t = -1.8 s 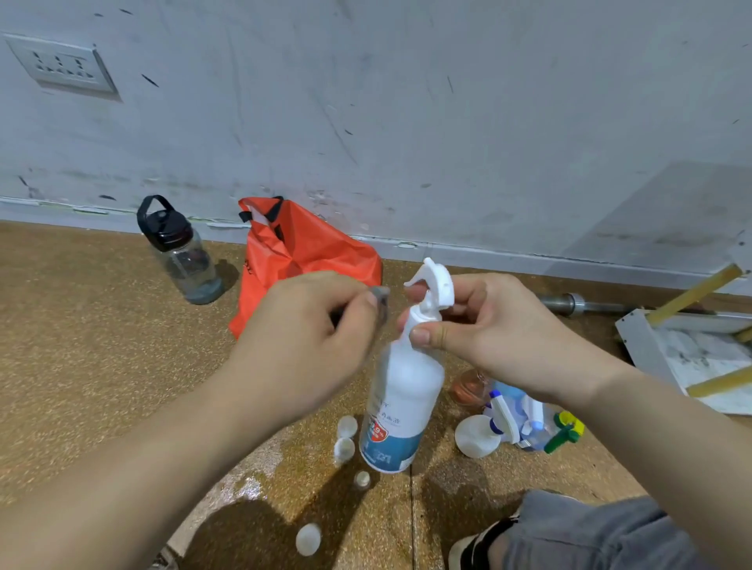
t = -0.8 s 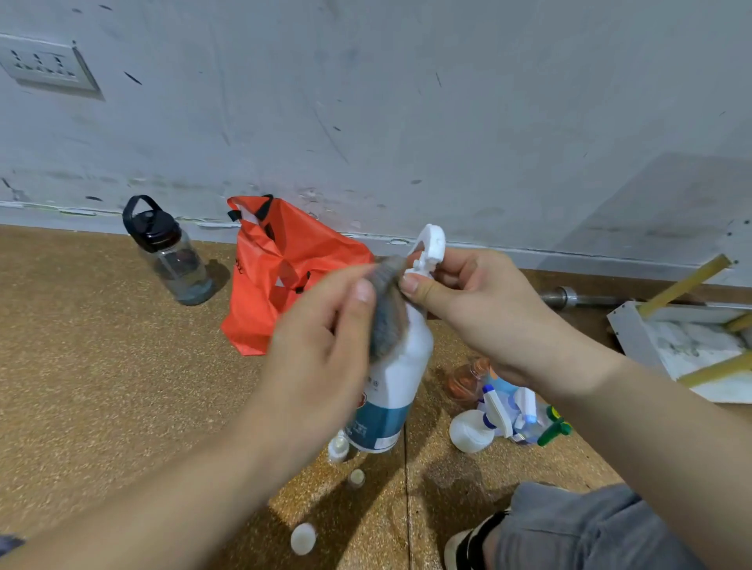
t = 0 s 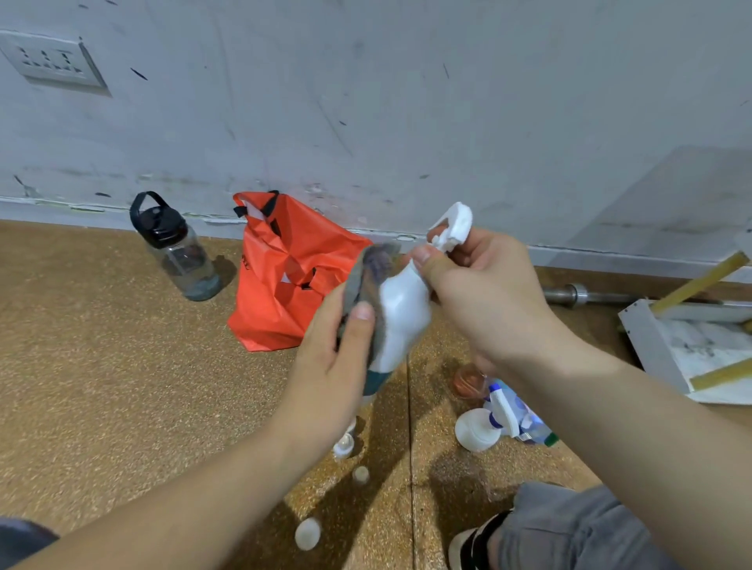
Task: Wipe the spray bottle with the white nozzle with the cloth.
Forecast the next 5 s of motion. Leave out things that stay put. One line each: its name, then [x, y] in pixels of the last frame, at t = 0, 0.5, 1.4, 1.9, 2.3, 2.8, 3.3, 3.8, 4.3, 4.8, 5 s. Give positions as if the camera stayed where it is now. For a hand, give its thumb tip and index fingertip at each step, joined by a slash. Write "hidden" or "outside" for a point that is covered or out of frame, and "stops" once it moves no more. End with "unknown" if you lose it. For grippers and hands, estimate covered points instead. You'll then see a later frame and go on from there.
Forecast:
white spray bottle with teal label: [402, 308] [394, 314] [383, 332] [386, 362] [343, 380] [385, 400] [411, 246] [369, 348] [389, 327] [405, 293] [399, 303]
gray striped cloth: [368, 288] [353, 413] [354, 285] [361, 283] [331, 275] [336, 317] [394, 272] [350, 305] [345, 334] [368, 297] [333, 366]
left hand: [365, 302]/[380, 273] [353, 333]/[384, 354] [348, 294]/[368, 300] [419, 276]/[372, 300] [354, 277]/[367, 294] [351, 234]/[372, 261] [416, 315]/[413, 275] [331, 267]/[349, 304] [324, 302]/[355, 317] [376, 329]/[380, 306] [309, 321]/[334, 334]
right hand: [416, 252]/[413, 258] [421, 240]/[416, 241] [398, 275]/[400, 253] [390, 315]/[385, 292] [377, 278]/[393, 290] [373, 259]/[400, 311] [400, 232]/[413, 311] [410, 237]/[428, 304] [439, 212]/[434, 280] [464, 209]/[431, 263] [487, 202]/[458, 260]

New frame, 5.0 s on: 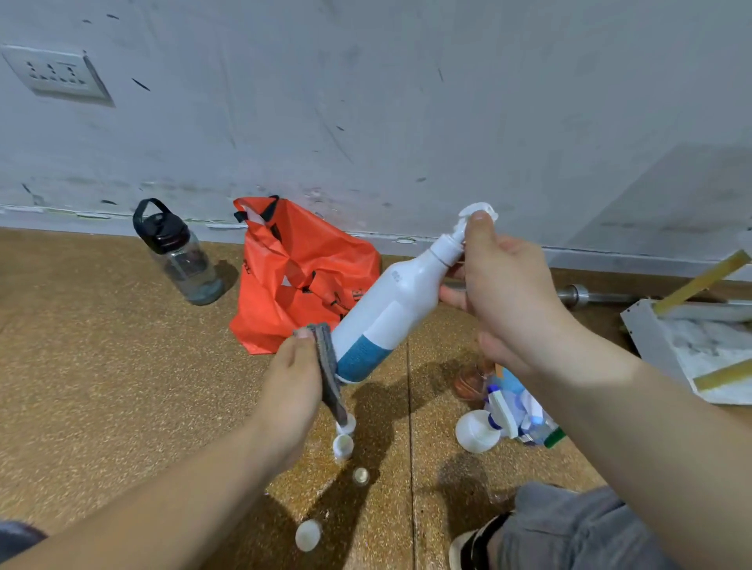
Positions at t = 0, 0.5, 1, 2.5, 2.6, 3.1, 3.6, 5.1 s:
white spray bottle with teal label: [391, 306] [395, 299] [394, 301] [383, 346] [384, 343] [376, 321] [394, 399] [404, 389]
gray striped cloth: [328, 368] [345, 299] [335, 263] [320, 429] [316, 404] [346, 264] [321, 327] [387, 322]
left hand: [305, 324]/[330, 337] [349, 322]/[351, 294] [333, 273]/[349, 293] [361, 346]/[369, 377] [341, 340]/[351, 371] [372, 258]/[353, 303] [337, 256]/[321, 300] [413, 352]/[395, 342]
right hand: [475, 205]/[449, 262] [476, 226]/[447, 250] [477, 239]/[455, 256] [434, 226]/[414, 250] [435, 224]/[412, 248] [375, 336]/[354, 328] [373, 318]/[369, 321] [402, 257]/[422, 300]

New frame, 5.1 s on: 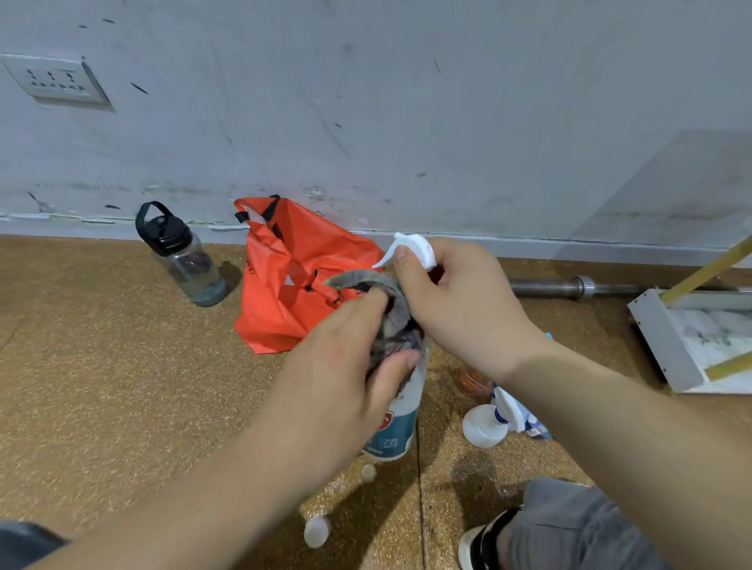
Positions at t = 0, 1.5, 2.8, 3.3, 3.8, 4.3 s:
white spray bottle with teal label: [405, 382] [385, 333] [394, 307] [362, 379] [382, 376] [429, 386]
gray striped cloth: [385, 315] [333, 332] [315, 341] [357, 300] [351, 321] [388, 359]
left hand: [413, 344]/[394, 334] [346, 311]/[352, 316] [309, 307]/[325, 348] [368, 281]/[388, 306] [357, 295]/[391, 298] [386, 356]/[384, 380]
right hand: [400, 249]/[421, 292] [446, 228]/[442, 273] [477, 230]/[459, 262] [399, 251]/[411, 295] [389, 260]/[378, 282] [420, 263]/[441, 304]

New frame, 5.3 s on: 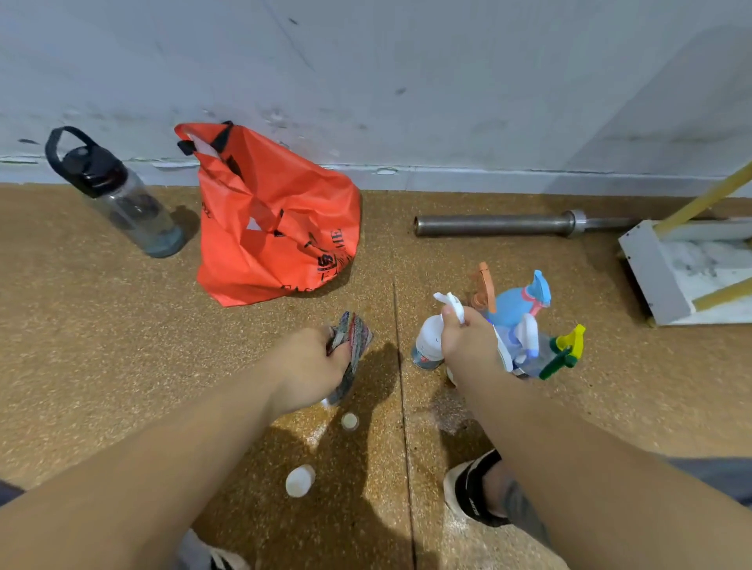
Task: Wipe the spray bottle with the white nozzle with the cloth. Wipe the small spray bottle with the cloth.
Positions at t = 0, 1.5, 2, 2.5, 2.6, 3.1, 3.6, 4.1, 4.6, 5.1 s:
gray striped cloth: [349, 350] [293, 408] [253, 343] [237, 243] [267, 239] [222, 218] [253, 234] [264, 229] [275, 249] [281, 272]
small clear spray bottle with purple label: [349, 421] [349, 414] [312, 338] [297, 341] [299, 363] [261, 300] [282, 264] [292, 302] [302, 329] [296, 279]
left hand: [346, 343]/[334, 364] [292, 394]/[290, 417] [245, 320]/[232, 371] [223, 215]/[274, 234] [258, 224]/[293, 237] [202, 183]/[249, 229] [261, 185]/[272, 233] [247, 181]/[290, 210] [263, 217]/[299, 260] [267, 216]/[320, 244]
right hand: [448, 306]/[443, 316] [346, 416]/[354, 415] [315, 338]/[324, 328] [291, 309]/[312, 322] [296, 308]/[308, 324] [266, 294]/[279, 306] [307, 293]/[325, 292] [285, 264]/[293, 280] [300, 279]/[313, 298] [306, 281]/[293, 287]

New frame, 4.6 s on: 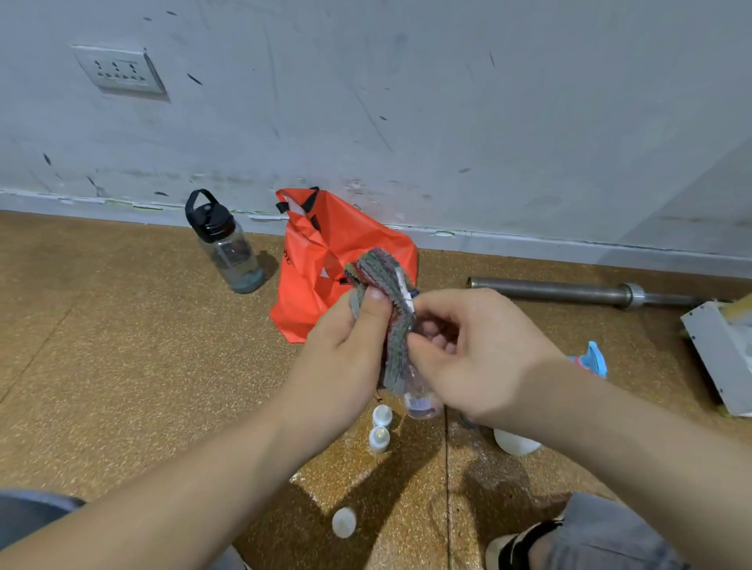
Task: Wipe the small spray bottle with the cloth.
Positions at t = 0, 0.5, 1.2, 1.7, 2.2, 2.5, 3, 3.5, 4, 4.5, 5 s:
gray striped cloth: [388, 311] [384, 327] [374, 316] [417, 362] [394, 359] [401, 303] [392, 351] [381, 364] [408, 302] [396, 349] [410, 288]
small clear spray bottle with purple label: [417, 376] [412, 339] [387, 349] [433, 286] [417, 295] [428, 285] [422, 288] [407, 298] [436, 284] [415, 277] [433, 282]
left hand: [383, 288]/[404, 321] [380, 285]/[414, 308] [393, 266]/[391, 280] [412, 312]/[435, 333] [365, 292]/[363, 329] [388, 296]/[407, 307] [377, 279]/[404, 314] [358, 284]/[361, 339] [421, 326]/[425, 293] [376, 274]/[401, 323] [411, 295]/[430, 292]
right hand: [405, 336]/[412, 352] [407, 337]/[398, 341] [398, 324]/[370, 327] [429, 286]/[421, 292] [436, 269]/[417, 281] [416, 277]/[423, 309] [433, 253]/[437, 284] [415, 285]/[425, 294] [430, 273]/[446, 304] [433, 265]/[425, 254] [420, 277]/[431, 296]

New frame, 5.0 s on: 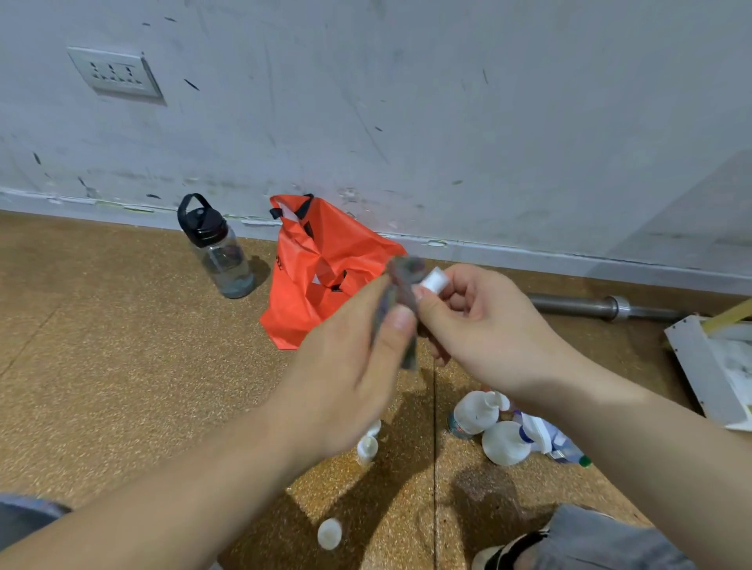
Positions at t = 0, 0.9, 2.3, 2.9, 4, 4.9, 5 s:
gray striped cloth: [401, 300] [375, 340] [391, 364] [401, 389] [403, 391] [408, 445] [413, 460]
small clear spray bottle with purple label: [423, 294] [399, 279] [408, 340] [387, 354] [409, 342] [471, 439] [478, 453]
left hand: [401, 307]/[420, 304] [351, 287]/[400, 318] [391, 297]/[421, 312] [384, 319]/[421, 341] [391, 347]/[419, 353] [427, 412]/[414, 426] [435, 431]/[421, 446]
right hand: [410, 288]/[421, 308] [401, 304]/[394, 306] [387, 355]/[415, 358] [396, 334]/[415, 345] [425, 287]/[445, 325] [489, 420]/[494, 438] [491, 437]/[495, 453]

